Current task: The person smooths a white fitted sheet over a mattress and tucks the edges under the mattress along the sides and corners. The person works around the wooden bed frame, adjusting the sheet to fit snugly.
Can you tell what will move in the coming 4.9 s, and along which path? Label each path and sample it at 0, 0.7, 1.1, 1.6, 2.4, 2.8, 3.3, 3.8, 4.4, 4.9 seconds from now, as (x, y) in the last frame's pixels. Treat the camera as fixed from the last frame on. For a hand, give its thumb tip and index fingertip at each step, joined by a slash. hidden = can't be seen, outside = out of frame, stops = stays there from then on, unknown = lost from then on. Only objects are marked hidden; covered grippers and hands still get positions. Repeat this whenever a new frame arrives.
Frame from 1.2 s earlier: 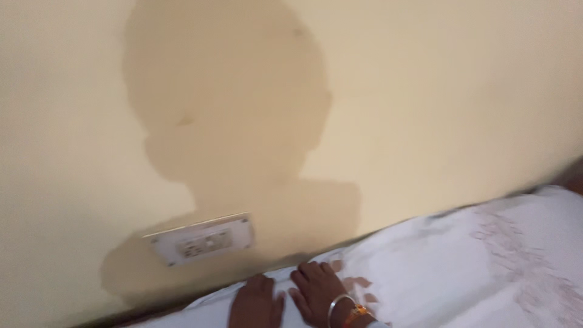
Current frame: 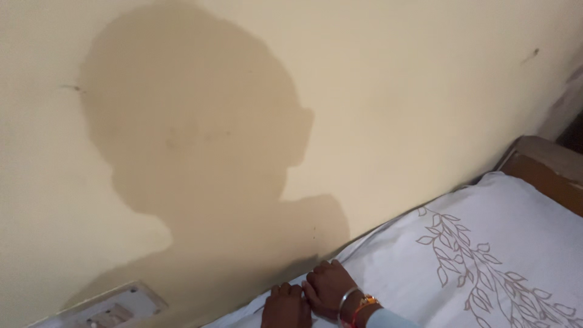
white leaf-patterned bedsheet: (424, 278) (410, 272) (404, 277) (411, 280) (431, 272) (433, 271) (439, 277) (452, 271) (484, 269) (470, 257)
left hand: (305, 302)/(298, 293) (291, 290)/(285, 302) (276, 307)/(268, 316) outside (323, 302)/(312, 286) (311, 303)/(299, 282) (282, 312)/(274, 282) (316, 314)/(311, 277) (359, 275)/(343, 250) (356, 262)/(334, 262)
right hand: (307, 286)/(316, 290) (310, 283)/(321, 283) (315, 289)/(321, 291) (322, 283)/(332, 285) (352, 261)/(359, 265) (339, 263)/(351, 267) (356, 265)/(354, 255) (362, 245)/(368, 253) (401, 240)/(398, 231) (396, 242)/(397, 241)

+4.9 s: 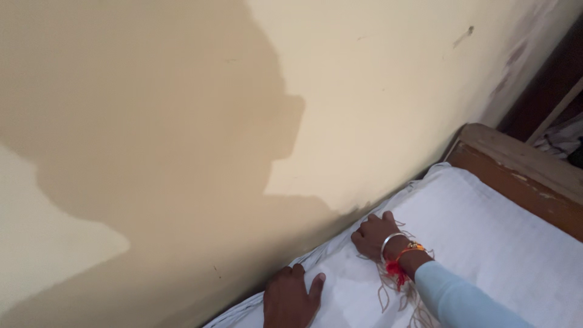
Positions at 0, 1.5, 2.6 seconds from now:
white leaf-patterned bedsheet: (433, 255) (463, 240) (471, 249)
left hand: (322, 277)/(301, 279) (365, 259)/(341, 233) (344, 247)/(332, 232)
right hand: (362, 246)/(364, 244) (371, 213)/(380, 221) (373, 200)/(375, 200)

